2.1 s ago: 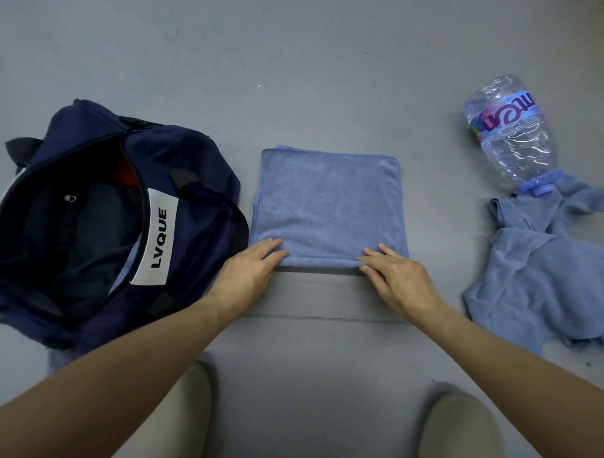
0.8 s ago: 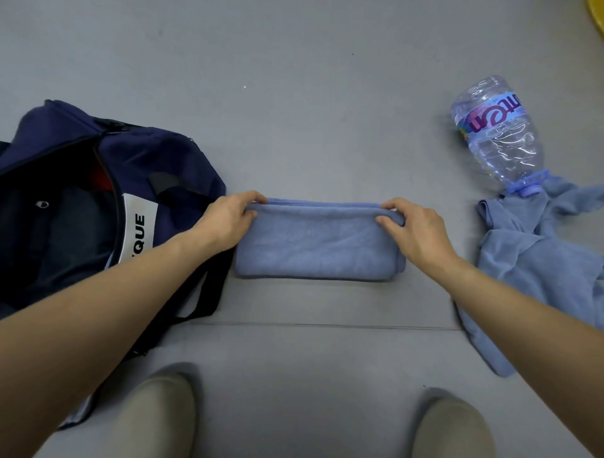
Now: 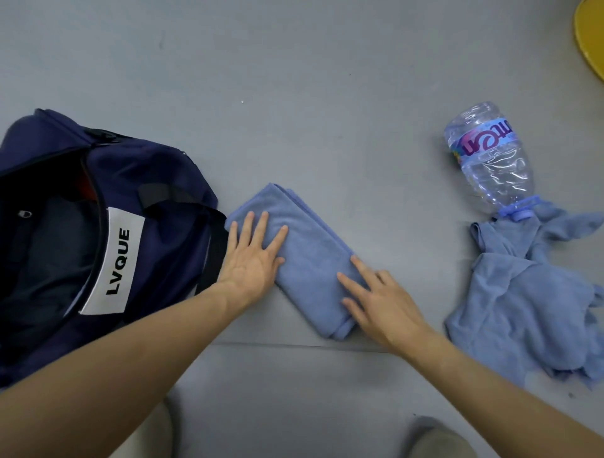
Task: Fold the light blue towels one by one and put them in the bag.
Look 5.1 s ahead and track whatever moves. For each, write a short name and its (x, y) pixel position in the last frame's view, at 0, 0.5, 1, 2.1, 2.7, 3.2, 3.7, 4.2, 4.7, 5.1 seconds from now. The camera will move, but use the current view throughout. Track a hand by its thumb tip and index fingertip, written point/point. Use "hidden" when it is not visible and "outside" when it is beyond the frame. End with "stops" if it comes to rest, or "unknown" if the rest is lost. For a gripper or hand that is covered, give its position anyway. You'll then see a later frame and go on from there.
light blue towel: (302, 260) (303, 278) (310, 260) (309, 255) (306, 255) (307, 254) (305, 254) (306, 250) (305, 268) (304, 268)
left hand: (283, 252)/(283, 220) (284, 320)/(296, 293) (281, 305)/(295, 279) (274, 317)/(282, 307) (289, 291)/(292, 278) (285, 290)/(300, 265) (282, 315)/(291, 283) (285, 302)/(297, 282) (290, 284)/(287, 277) (287, 289)/(279, 275)
right hand: (348, 299)/(345, 281) (329, 362)/(317, 327) (317, 349)/(309, 307) (316, 341)/(319, 320) (318, 296)/(320, 283) (314, 333)/(308, 289) (319, 318)/(310, 281) (318, 300)/(311, 279) (321, 297)/(320, 263) (321, 321)/(325, 274)

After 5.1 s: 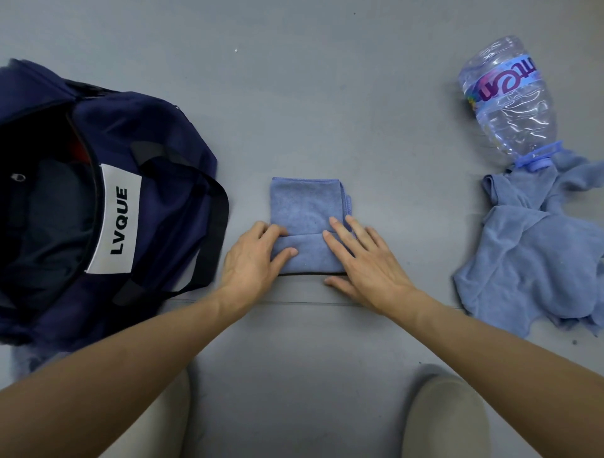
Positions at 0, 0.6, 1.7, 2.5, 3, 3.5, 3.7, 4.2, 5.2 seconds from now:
light blue towel: (310, 227) (309, 225) (302, 228) (287, 215) (144, 87) outside outside (39, 223) (112, 164)
left hand: (292, 248)/(284, 235) (286, 266)/(298, 236) (288, 247)/(298, 216) (272, 201)/(245, 195) (146, 89)/(103, 18) outside outside (53, 225)/(35, 186) (109, 156)/(96, 122)
right hand: (328, 279)/(331, 233) (331, 275)/(326, 233) (318, 257)/(309, 208) (291, 219)/(294, 193) (164, 126)/(159, 56) outside outside (85, 209)/(80, 160) (77, 200)/(58, 124)

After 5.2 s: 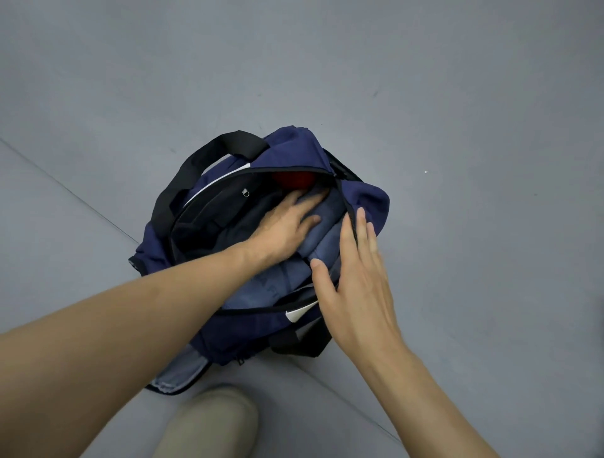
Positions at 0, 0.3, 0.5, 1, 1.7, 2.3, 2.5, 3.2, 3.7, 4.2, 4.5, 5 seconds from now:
light blue towel: outside outside outside outside outside outside outside (532, 430) (435, 361) (443, 344) (475, 359) outside
left hand: (318, 213)/(325, 184) (326, 228)/(326, 190) (325, 244)/(333, 211) (312, 244)/(319, 210) outside outside outside (521, 378)/(530, 379) (392, 359)/(402, 349) (442, 380)/(425, 378) (479, 347)/(471, 353) outside
right hand: (315, 257)/(350, 206) (320, 265)/(352, 217) (317, 266)/(348, 214) (321, 300)/(353, 238) outside outside outside outside/(530, 441) (443, 433)/(441, 389) (472, 393)/(462, 388) (509, 404)/(513, 384) outside

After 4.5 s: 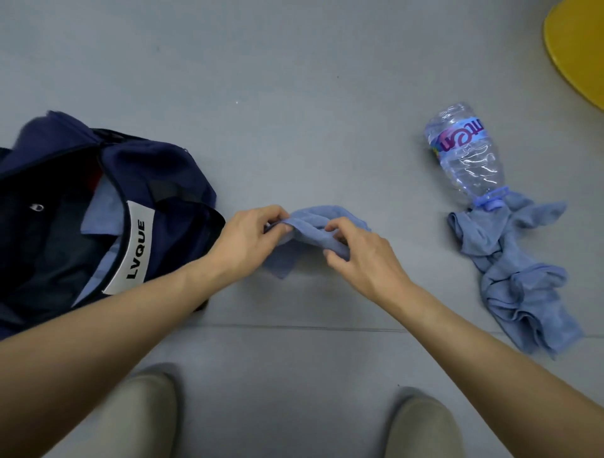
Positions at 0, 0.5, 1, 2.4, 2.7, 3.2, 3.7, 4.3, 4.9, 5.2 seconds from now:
light blue towel: (313, 234) (363, 217) hidden hidden hidden hidden hidden (309, 215) (296, 277) (317, 154)
left hand: (288, 223)/(288, 230) (323, 123)/(342, 110) unknown
right hand: (332, 250)/(328, 235) (353, 112)/(367, 153) unknown

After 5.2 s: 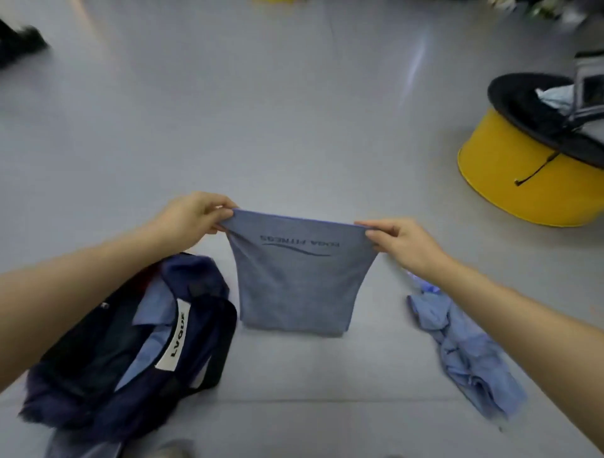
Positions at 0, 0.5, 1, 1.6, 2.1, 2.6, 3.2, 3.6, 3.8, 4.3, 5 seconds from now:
light blue towel: (297, 274) outside (285, 267) (290, 374) (293, 343) (289, 339) (294, 325) (293, 323) (293, 320) (294, 320) (297, 329)
left hand: (226, 213)/(237, 220) outside (185, 315)/(203, 308) (231, 373)/(231, 381) (245, 281)/(250, 289) (255, 329)/(275, 304) (278, 358)/(279, 328) (275, 387)/(276, 348) (255, 376)/(273, 347) (256, 363)/(265, 348) (260, 304)/(266, 298)
right hand: (364, 236)/(351, 228) outside (354, 313)/(339, 302) (352, 397)/(346, 394) (337, 292)/(341, 297) (305, 344)/(306, 318) (310, 374)/(311, 340) (314, 373)/(308, 358) (315, 363)/(308, 350) (321, 369)/(312, 355) (342, 318)/(340, 320)

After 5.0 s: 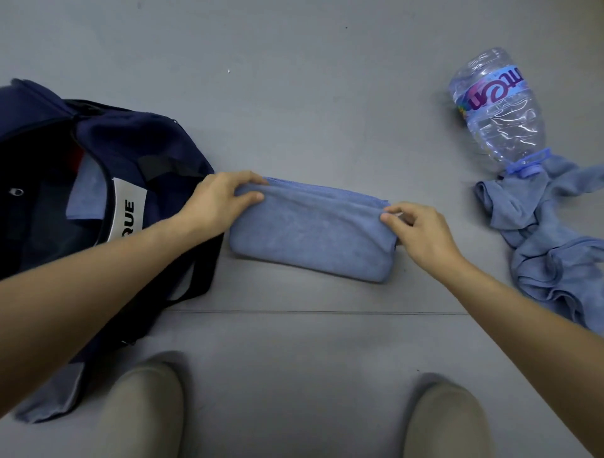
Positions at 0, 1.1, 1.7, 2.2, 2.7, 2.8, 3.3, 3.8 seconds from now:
light blue towel: (313, 229) (307, 235) (307, 230) (307, 222) (307, 240) (306, 241) (306, 240) (306, 234)
left hand: (257, 192)/(266, 184) (277, 211)/(270, 178) (281, 310)/(290, 275) (276, 280)/(288, 267) (279, 257)/(281, 243) (281, 253)/(282, 232) (289, 289)/(302, 261) (277, 271)/(297, 241)
right hand: (382, 215)/(378, 217) (333, 305)/(326, 286) (334, 298)/(314, 275) (321, 283)/(317, 271) (333, 271)/(323, 250) (335, 271)/(320, 239) (324, 302)/(323, 252) (327, 277)/(315, 249)

